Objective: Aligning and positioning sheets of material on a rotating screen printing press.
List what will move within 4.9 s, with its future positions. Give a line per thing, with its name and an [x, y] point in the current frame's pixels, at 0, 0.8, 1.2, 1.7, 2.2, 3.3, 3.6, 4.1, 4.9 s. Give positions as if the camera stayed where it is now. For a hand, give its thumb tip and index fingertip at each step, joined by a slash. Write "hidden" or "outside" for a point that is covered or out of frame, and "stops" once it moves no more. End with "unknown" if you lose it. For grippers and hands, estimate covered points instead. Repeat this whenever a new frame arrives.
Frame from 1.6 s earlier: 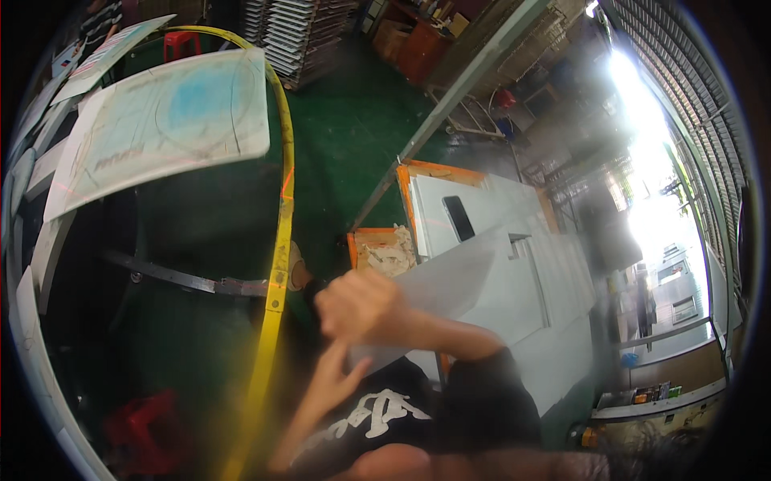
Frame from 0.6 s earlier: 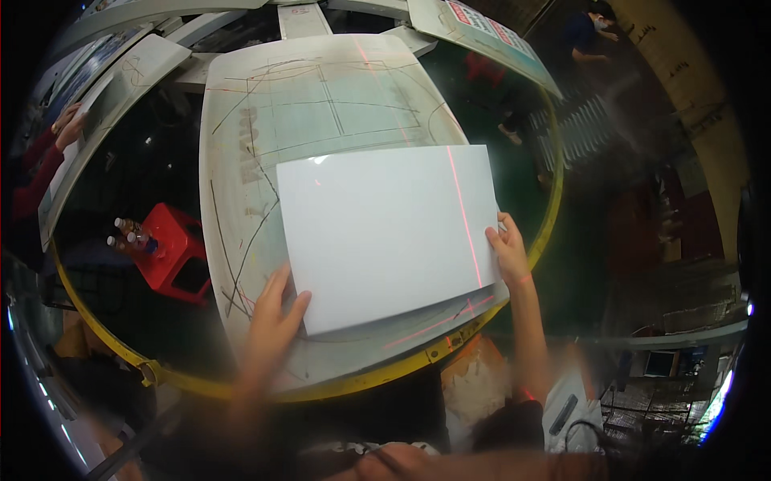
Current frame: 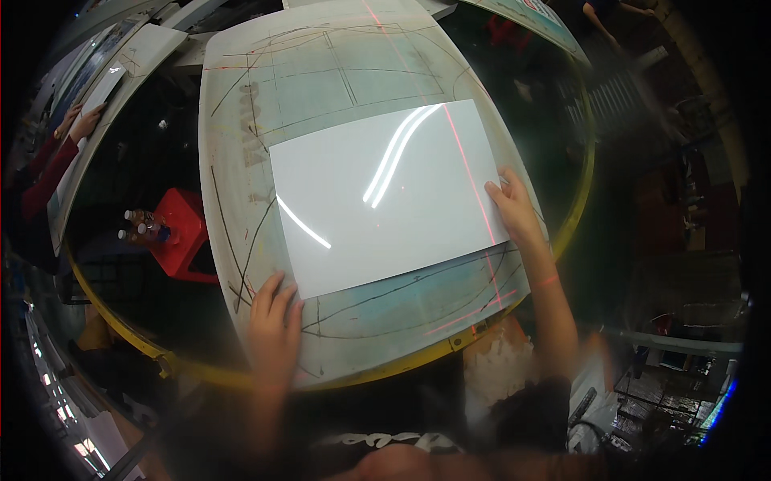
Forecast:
right hand: [486, 182]/[486, 174] [480, 176]/[480, 167] [478, 175]/[480, 164] [477, 175]/[479, 163] [477, 175]/[477, 166] [474, 179]/[481, 163] [469, 182]/[477, 166] [465, 183]/[474, 164] [503, 357]/[517, 336]

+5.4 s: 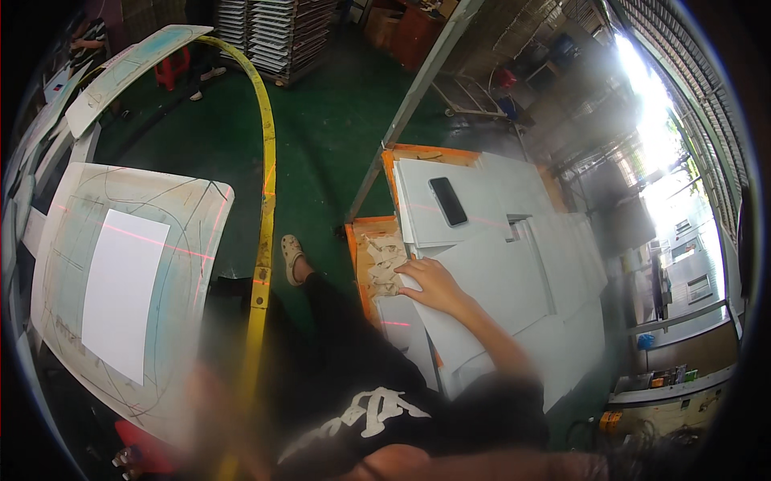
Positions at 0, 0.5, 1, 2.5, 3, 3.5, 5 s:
glossy white sheet: [482, 292] [482, 292] [482, 292] [482, 292] [483, 294] [479, 300] [262, 391]
left hand: [192, 359]/[204, 389] [213, 361]/[224, 387] [227, 358]/[237, 385] [329, 345]/[320, 371] [321, 358]/[319, 386] [323, 368]/[320, 394] [264, 348]/[254, 320]
right hand: [400, 293]/[399, 272] [400, 292]/[398, 270] [405, 292]/[402, 270] [412, 266]/[417, 261] [411, 267]/[411, 261] [416, 276]/[416, 267] [350, 226]/[354, 173]

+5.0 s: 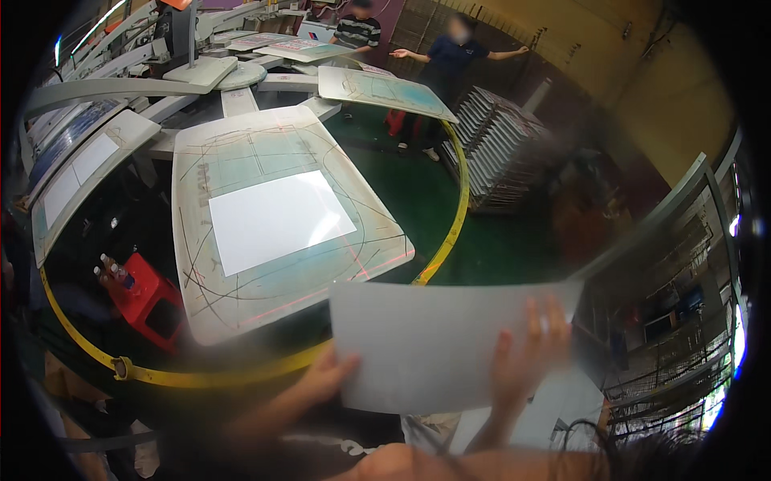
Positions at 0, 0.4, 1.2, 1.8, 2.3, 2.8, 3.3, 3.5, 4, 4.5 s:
glossy white sheet: [448, 346] [457, 295] [510, 279] [348, 267] [310, 238] [305, 219] [284, 202] [278, 204] stops
left hand: [353, 356]/[359, 336] [316, 233]/[320, 217] [298, 171]/[294, 122] [269, 298]/[264, 264] [243, 292]/[237, 271] [233, 293]/[230, 280] [228, 297]/[224, 286] stops
right hand: [496, 330]/[523, 302] [530, 347]/[550, 331] [550, 352]/[569, 346] [458, 293]/[471, 276] [401, 253]/[406, 236] [372, 209]/[375, 196] [353, 210]/[355, 199] [350, 209]/[351, 197] unknown

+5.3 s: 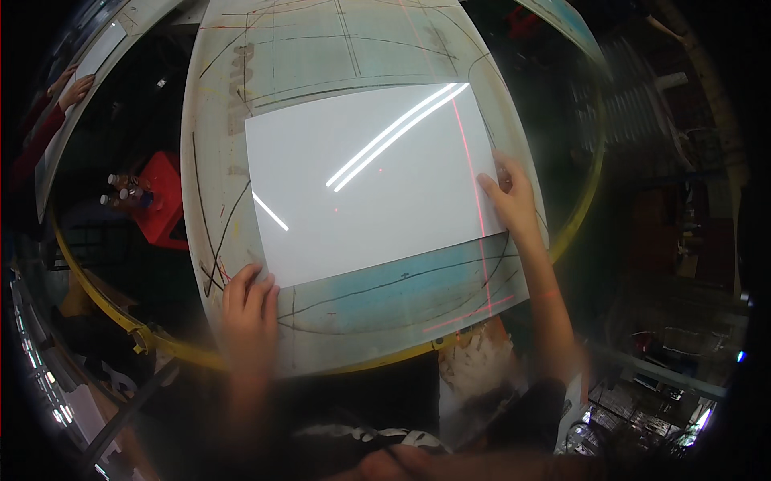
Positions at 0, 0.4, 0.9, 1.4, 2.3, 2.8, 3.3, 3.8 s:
glossy white sheet: [373, 183] [368, 185] [367, 187] [358, 167] [38, 159] stops
glossy white sheet: hidden hidden hidden hidden [498, 479] [498, 479] outside outside
left hand: [271, 293]/[267, 282] [268, 294]/[266, 282] [269, 293]/[266, 282] [266, 287]/[266, 265] [362, 356]/[378, 340] [347, 348]/[365, 335] [362, 348]/[381, 336] [448, 391]/[465, 378]
right hand: [478, 177]/[487, 152] [474, 181]/[483, 155] [470, 183]/[482, 155] [456, 153]/[458, 145] [476, 428]/[496, 417] [473, 428]/[489, 417] [482, 427]/[495, 419] [506, 456]/[512, 460]

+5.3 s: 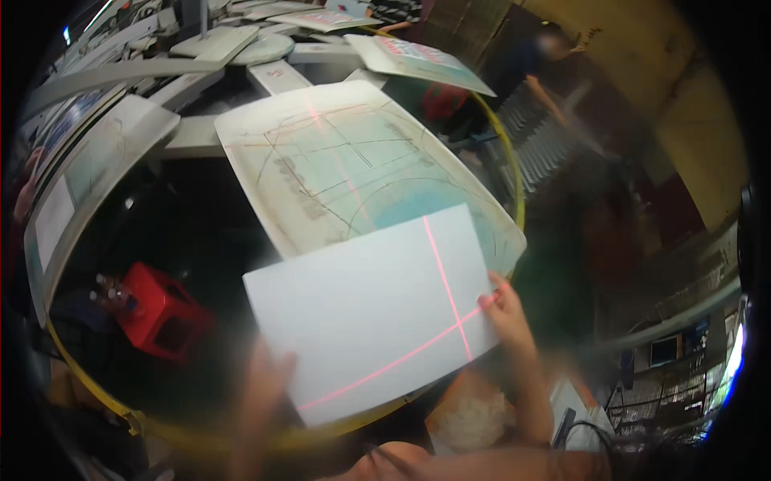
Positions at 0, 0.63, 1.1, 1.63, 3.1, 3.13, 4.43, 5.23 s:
glossy white sheet: [373, 313] [340, 265] [326, 261] [326, 262] [328, 265] [329, 265] [329, 268] [358, 285]
left hand: [286, 357]/[274, 326] [262, 368]/[258, 354] [269, 370]/[264, 361] [269, 371]/[264, 362] [265, 370]/[262, 363] [266, 369]/[262, 362] [259, 371]/[256, 363] [252, 357]/[247, 324]
right hand: [479, 300]/[480, 274] [427, 241]/[425, 225] [422, 242]/[419, 225] [422, 244]/[420, 226] [419, 245]/[420, 227] [420, 245]/[421, 227] [409, 254]/[413, 236] [486, 370]/[491, 348]

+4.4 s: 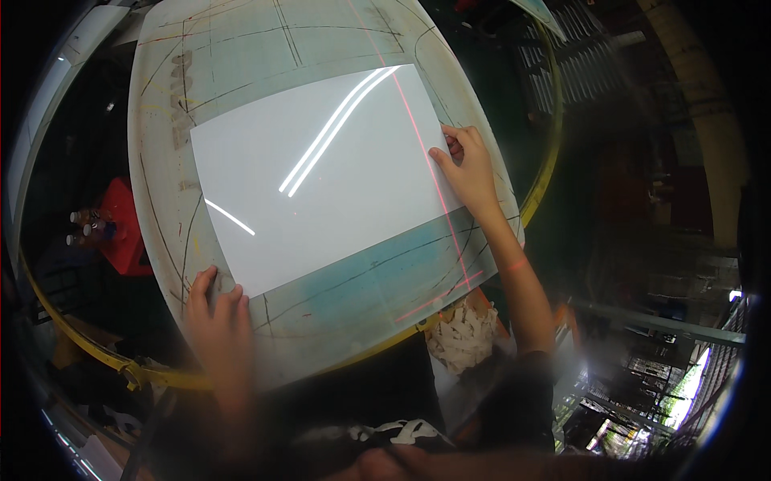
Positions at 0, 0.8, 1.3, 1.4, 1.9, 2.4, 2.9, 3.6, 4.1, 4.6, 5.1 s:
glossy white sheet: [323, 178] [365, 203] [465, 333] [465, 333] [465, 333] [465, 333] [465, 333] [465, 333] hidden hidden hidden
glossy white sheet: hidden [503, 446] [503, 446] [503, 446] [503, 446] [503, 446] [503, 446] [503, 446] [503, 446] [499, 452] [544, 408]
left hand: [237, 302]/[233, 294] [229, 282]/[219, 247] [330, 351]/[341, 322] [330, 353]/[342, 326] [327, 355]/[340, 331] [336, 356]/[355, 333] [337, 349]/[355, 324] [373, 366]/[392, 339] [359, 366]/[383, 342] [368, 379]/[396, 354] [450, 421]/[466, 396]
right hand: [433, 153]/[442, 131] [498, 314]/[510, 292] [482, 401]/[495, 389] [482, 401]/[495, 388] [482, 401]/[496, 388] [482, 402]/[495, 387] [484, 401]/[498, 387] [483, 399]/[495, 389] [491, 403]/[504, 393] [506, 409]/[510, 410] [514, 387]/[522, 387]

